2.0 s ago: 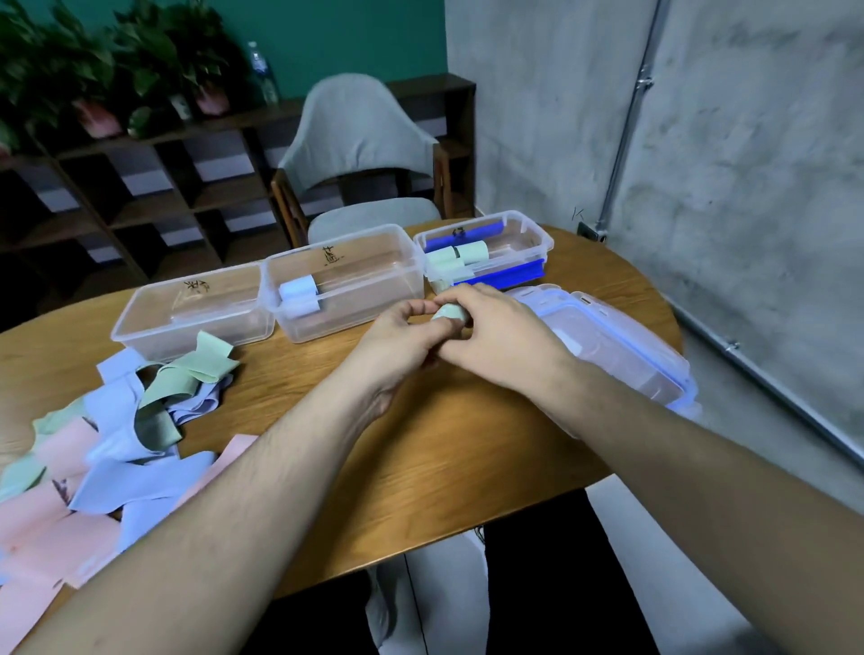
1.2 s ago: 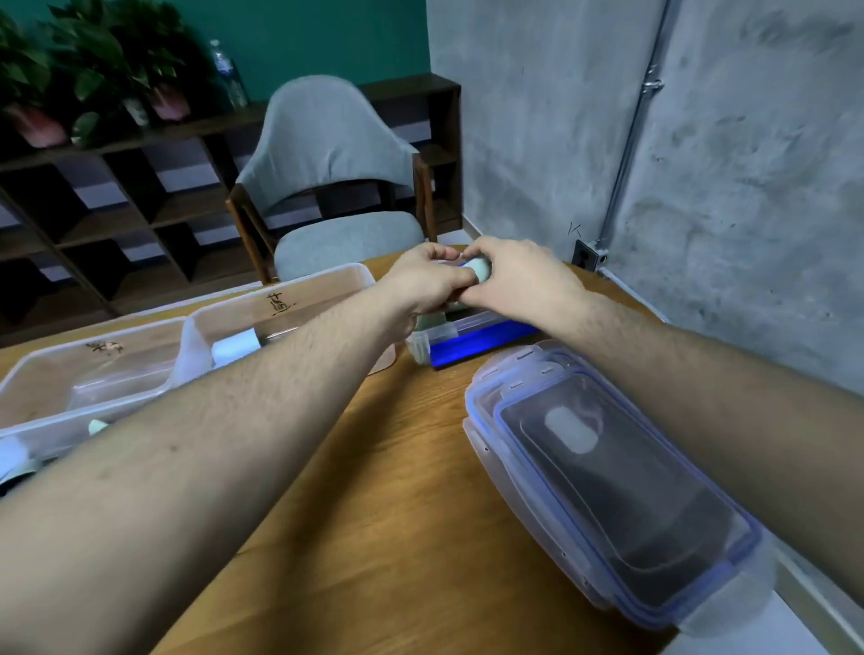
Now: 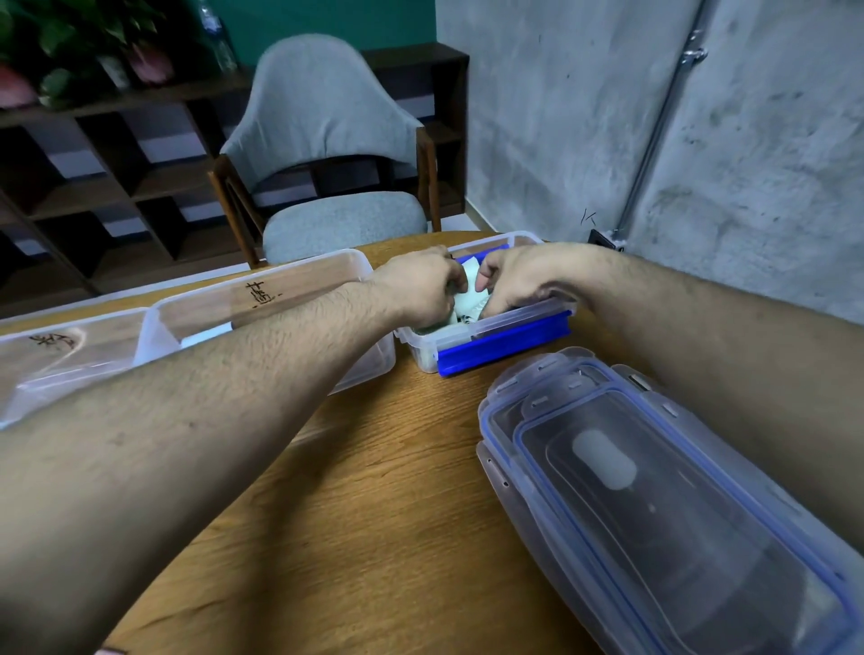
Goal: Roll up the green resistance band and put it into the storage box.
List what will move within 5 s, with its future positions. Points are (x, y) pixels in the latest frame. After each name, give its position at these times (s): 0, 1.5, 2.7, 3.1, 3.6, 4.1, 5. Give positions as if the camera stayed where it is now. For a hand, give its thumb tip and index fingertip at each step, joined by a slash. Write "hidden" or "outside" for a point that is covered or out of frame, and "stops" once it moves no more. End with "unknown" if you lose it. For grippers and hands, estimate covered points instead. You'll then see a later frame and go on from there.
green resistance band: (470, 280) (466, 300) (469, 285) stops
left hand: (449, 291)/(466, 281) (444, 291)/(463, 282) (451, 278)/(460, 256) (466, 299)/(460, 284) (447, 291)/(467, 277) (444, 288)/(468, 280) (446, 280)/(468, 273)
right hand: (484, 328)/(480, 295) (485, 326)/(481, 303) (495, 314)/(508, 283) (486, 302)/(487, 289) (490, 319)/(476, 295) (489, 324)/(479, 304) (492, 315)/(486, 288)

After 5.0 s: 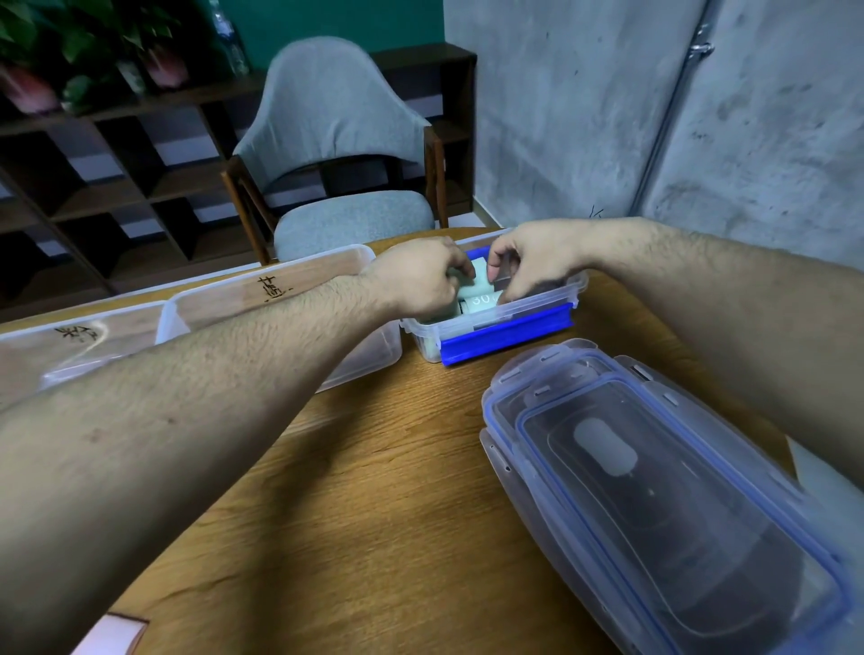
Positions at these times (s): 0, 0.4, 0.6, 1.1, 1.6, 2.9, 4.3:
green resistance band: hidden hidden hidden outside outside (3, 621) (307, 607)
left hand: (451, 273)/(473, 266) (436, 287)/(457, 282) (414, 347)/(427, 334) (274, 612)/(292, 585) outside/(120, 654) (75, 600)/(26, 612) (315, 557)/(321, 517)
right hand: (497, 307)/(490, 281) (479, 273)/(484, 275) (449, 351)/(444, 357) (316, 604)/(303, 608) outside (89, 588)/(92, 575) (354, 560)/(345, 559)

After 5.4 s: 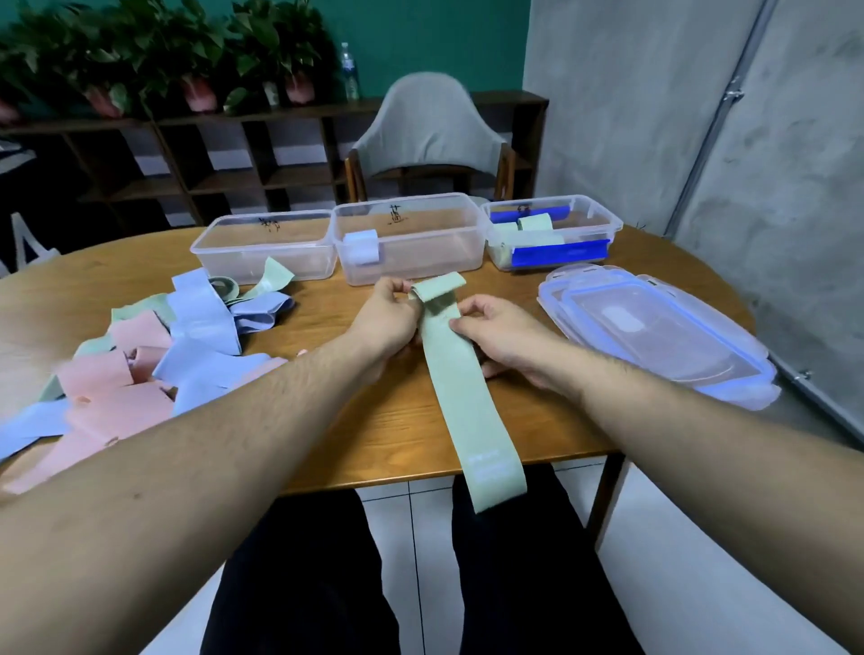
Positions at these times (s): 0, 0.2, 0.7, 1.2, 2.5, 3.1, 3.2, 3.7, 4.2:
green resistance band: (464, 392) (451, 369) (445, 366) (435, 361) (434, 358) (431, 347) stops
left hand: (419, 297)/(418, 293) (414, 293)/(419, 292) (425, 321)/(437, 312) (455, 425)/(455, 397) (450, 451)/(460, 434) (450, 431)/(460, 418) (448, 429)/(458, 420) (450, 436)/(455, 421) (446, 426)/(451, 422)
right hand: (452, 318)/(447, 323) (445, 311)/(445, 317) (454, 318)/(457, 313) (467, 408)/(455, 383) (473, 446)/(476, 441) (474, 441)/(473, 426) (472, 437)/(476, 429) (472, 432)/(471, 428) (468, 429)/(463, 424)

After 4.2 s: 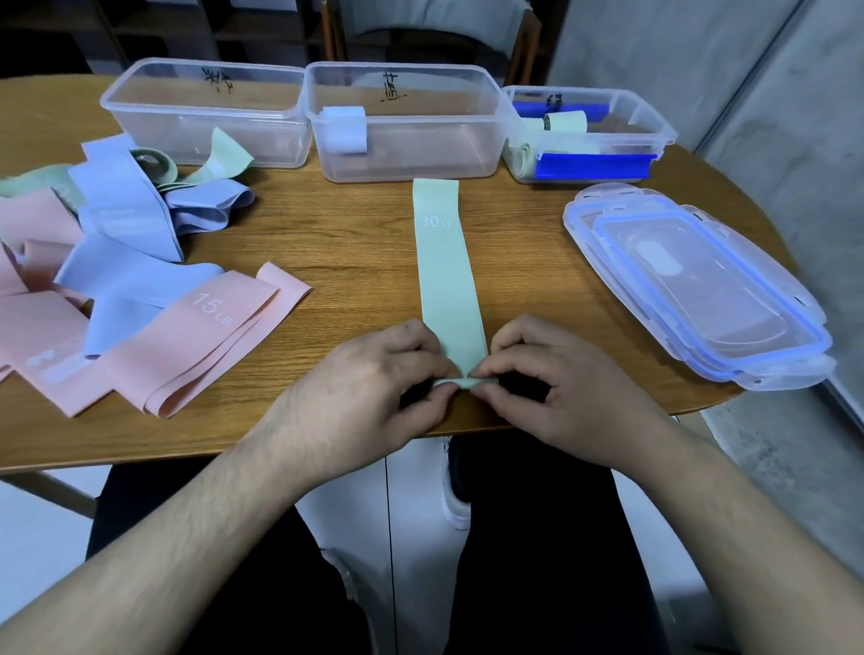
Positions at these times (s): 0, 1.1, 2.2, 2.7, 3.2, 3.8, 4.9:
green resistance band: (450, 286) (448, 283) (460, 281) (462, 291) (460, 289) (461, 282) (453, 311)
left hand: (452, 381)/(456, 372) (449, 377)/(455, 354) (454, 357)/(448, 346) (454, 358)/(459, 345) (453, 380)/(457, 350) (463, 357)/(460, 333) (462, 377)/(459, 367)
right hand: (478, 384)/(470, 375) (474, 379)/(467, 356) (475, 366)/(462, 356) (477, 377)/(465, 353) (474, 361)/(459, 347) (478, 357)/(465, 341) (485, 400)/(481, 369)

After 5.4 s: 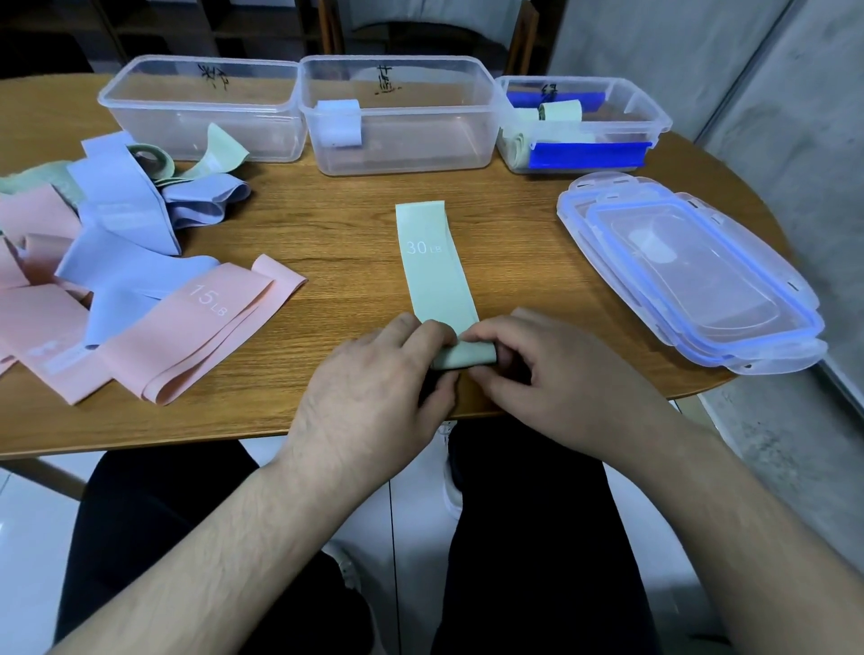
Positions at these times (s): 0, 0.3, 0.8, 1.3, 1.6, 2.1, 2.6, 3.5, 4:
green resistance band: (440, 292) (446, 290) (444, 286) (440, 278) (440, 275) (462, 314) (459, 312) (460, 296) (459, 295)
left hand: (453, 376)/(443, 347) (458, 360)/(451, 339) (449, 348)/(444, 331) (455, 339)/(447, 299) (457, 335)/(446, 309) (468, 376)/(457, 351) (453, 358)/(451, 335) (457, 344)/(460, 308) (451, 330)/(454, 308)
right hand: (470, 370)/(457, 343) (471, 371)/(473, 342) (470, 352)/(462, 323) (465, 351)/(463, 321) (469, 341)/(465, 321) (477, 382)/(474, 365) (476, 381)/(473, 348) (470, 348)/(465, 328) (473, 342)/(471, 314)

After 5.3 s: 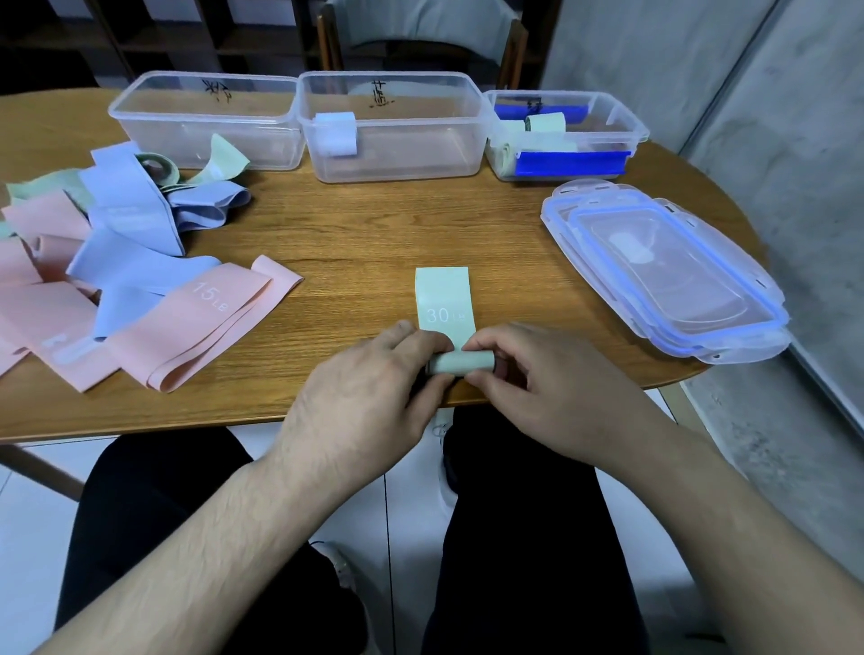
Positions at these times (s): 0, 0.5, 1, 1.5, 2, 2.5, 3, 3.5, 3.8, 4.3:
green resistance band: (451, 332) (449, 328) (447, 324) (449, 319) (449, 312) (447, 304) (449, 299) (448, 297) (455, 319) (467, 351)
left hand: (455, 371)/(450, 348) (446, 358)/(446, 335) (446, 360)/(447, 334) (445, 353)/(442, 314) (439, 332)/(438, 293) (430, 320)/(434, 289) (432, 312)/(430, 282) (436, 313)/(430, 284) (444, 330)/(439, 300) (458, 368)/(457, 335)
right hand: (470, 373)/(462, 355) (468, 374)/(461, 339) (464, 359)/(454, 333) (464, 351)/(457, 326) (464, 339)/(456, 316) (466, 333)/(457, 304) (465, 322)/(451, 288) (460, 317)/(452, 289) (465, 340)/(460, 314) (476, 373)/(469, 349)

